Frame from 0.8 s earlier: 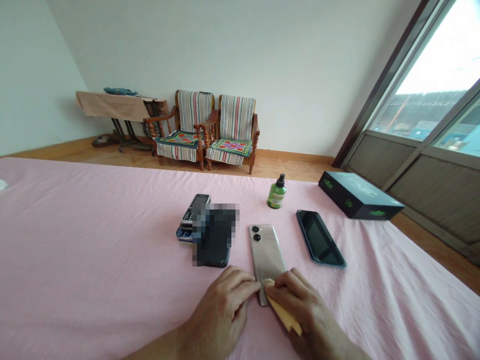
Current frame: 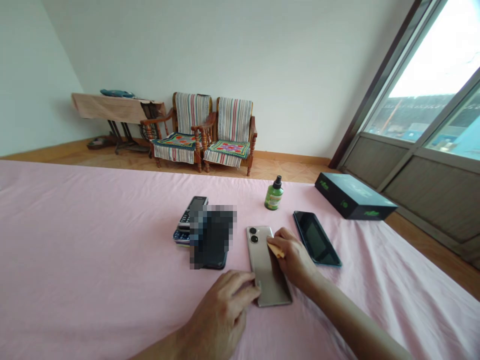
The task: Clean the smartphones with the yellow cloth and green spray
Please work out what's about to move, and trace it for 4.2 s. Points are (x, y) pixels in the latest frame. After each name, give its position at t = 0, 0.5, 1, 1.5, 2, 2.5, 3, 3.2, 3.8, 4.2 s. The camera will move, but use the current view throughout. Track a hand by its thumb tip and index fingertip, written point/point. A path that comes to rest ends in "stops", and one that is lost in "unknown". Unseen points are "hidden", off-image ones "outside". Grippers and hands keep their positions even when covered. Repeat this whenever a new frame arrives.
gold smartphone: (268, 265) (268, 265) (266, 265) (259, 264) (257, 264) stops
yellow cloth: (275, 250) (275, 251) (293, 305) (281, 348) (292, 312) (267, 231) (265, 240) (267, 233) (265, 243) (265, 244)
left hand: (241, 306)/(272, 293) (241, 307)/(271, 294) (242, 305)/(265, 298) (231, 295)/(251, 289) (227, 285)/(240, 293) (230, 296)/(243, 296) (238, 298)/(249, 284) stops
right hand: (278, 250)/(266, 252) (278, 251)/(263, 250) (285, 302)/(271, 299) (264, 351)/(252, 334) (279, 303)/(267, 300) (266, 232)/(258, 232) (262, 237)/(258, 238) (265, 233)/(260, 232) (265, 241)/(258, 242) (264, 241)/(259, 243)

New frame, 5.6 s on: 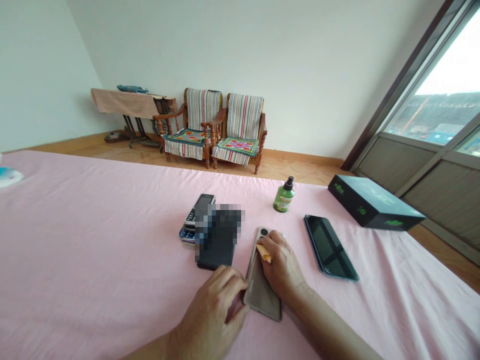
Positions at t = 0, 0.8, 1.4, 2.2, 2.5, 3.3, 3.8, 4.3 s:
yellow cloth: (264, 253) (276, 246) (278, 242) (262, 243) (268, 242) (263, 242) (260, 243) (260, 247)
left hand: (242, 303)/(254, 297) (243, 303)/(257, 295) (242, 310)/(261, 297) (250, 312)/(269, 294) (250, 312)/(269, 295) (252, 308)/(271, 296) stops
right hand: (267, 252)/(256, 253) (275, 245)/(271, 247) (274, 242)/(271, 244) (264, 243)/(254, 244) (268, 242)/(259, 243) (266, 242)/(255, 245) (264, 241)/(252, 246) (264, 242)/(255, 252)

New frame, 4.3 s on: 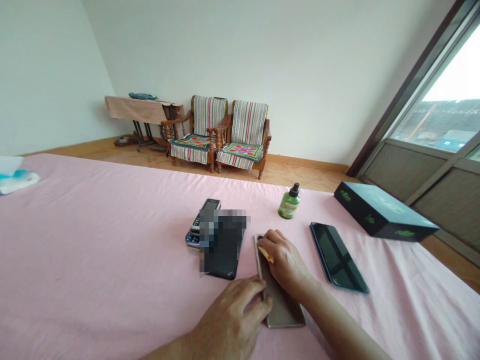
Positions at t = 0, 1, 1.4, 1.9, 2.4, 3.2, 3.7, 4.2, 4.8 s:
yellow cloth: (266, 254) (274, 261) (274, 249) (277, 259) (269, 240) (267, 243) (267, 249) (275, 250) (276, 266)
right hand: (270, 249)/(261, 259) (274, 256)/(266, 264) (274, 246)/(265, 249) (276, 259)/(268, 259) (272, 242)/(263, 244) (269, 241)/(254, 243) (272, 245)/(256, 251) (273, 250)/(263, 251) (276, 264)/(267, 270)

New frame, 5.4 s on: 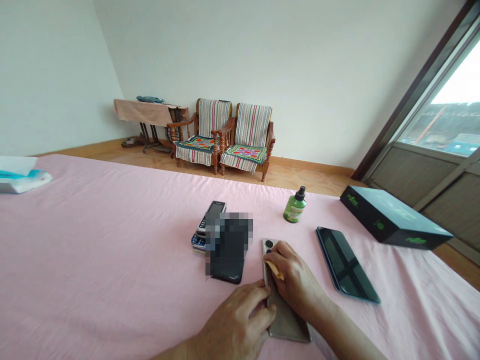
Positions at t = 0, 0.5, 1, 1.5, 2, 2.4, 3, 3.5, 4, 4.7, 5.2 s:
yellow cloth: (275, 269) (285, 258) (283, 257) (278, 256) (280, 256) (275, 258) (283, 248) (281, 251) (289, 277) (310, 276) (296, 280)
left hand: (272, 325)/(282, 312) (268, 323)/(281, 312) (265, 325)/(282, 313) (266, 325)/(282, 314) (267, 326)/(283, 313) (266, 326)/(282, 313) (266, 324)/(283, 314) (270, 328)/(283, 315) (263, 335)/(283, 307) (265, 344)/(276, 300) (264, 330)/(274, 287)
right hand: (278, 267)/(264, 271) (281, 255)/(272, 257) (280, 256)/(269, 255) (280, 255)/(265, 255) (278, 258)/(267, 260) (281, 255)/(267, 260) (279, 245)/(271, 245) (283, 251)/(271, 251) (286, 273)/(275, 276) (296, 265)/(292, 268) (282, 267)/(280, 271)

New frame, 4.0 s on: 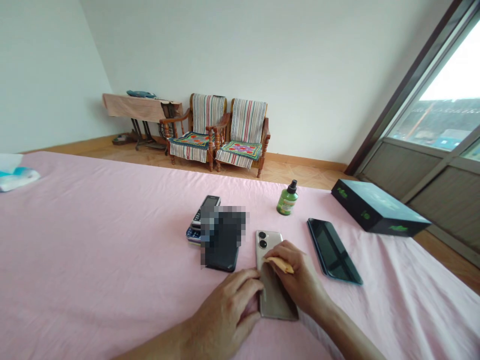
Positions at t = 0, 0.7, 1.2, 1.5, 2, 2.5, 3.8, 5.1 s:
gold smartphone: (275, 274) (275, 272) (276, 269) (267, 260) (264, 268) (272, 277) (269, 274) (268, 275)
yellow cloth: (280, 264) (298, 261) (285, 266) (282, 267) (294, 257) (305, 250) (280, 269) (293, 255)
left hand: (255, 316)/(273, 290) (257, 324)/(267, 285) (256, 311)/(266, 273) (254, 284)/(253, 261) (244, 269)/(249, 256) (242, 267)/(248, 261) (241, 265)/(244, 266) (239, 260)/(238, 261)
right hand: (277, 261)/(267, 263) (285, 252)/(282, 255) (273, 254)/(271, 258) (272, 258)/(268, 259) (284, 250)/(279, 252) (297, 239)/(294, 240) (278, 265)/(268, 258) (288, 252)/(280, 247)

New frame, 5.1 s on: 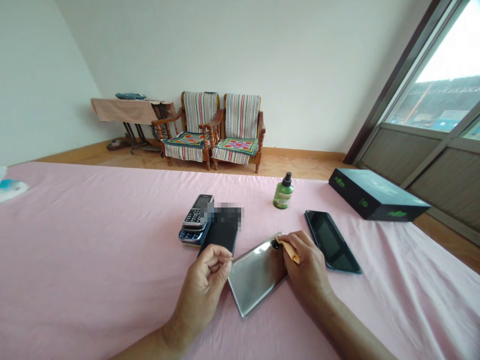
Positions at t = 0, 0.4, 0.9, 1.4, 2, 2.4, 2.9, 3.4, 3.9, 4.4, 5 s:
yellow cloth: (289, 250) (274, 264) (273, 266) (248, 307) (276, 270) (283, 255) (259, 289) (253, 314) (289, 253) (275, 266) (274, 266)
left hand: (232, 260)/(232, 261) (234, 263)/(235, 263) (236, 265)/(235, 261) (235, 263)/(234, 261) (234, 263)/(234, 261) (234, 265)/(234, 263) (236, 265)/(234, 262) (237, 265)/(234, 261) (236, 266)/(234, 263) (237, 265)/(234, 263) (241, 266)/(235, 267)
right hand: (284, 247)/(276, 242) (274, 260)/(262, 253) (275, 267)/(259, 254) (254, 308)/(226, 293) (273, 271)/(258, 256) (281, 255)/(268, 243) (266, 294)/(239, 279) (247, 316)/(230, 310) (286, 252)/(274, 241) (273, 264)/(260, 255) (271, 263)/(259, 257)

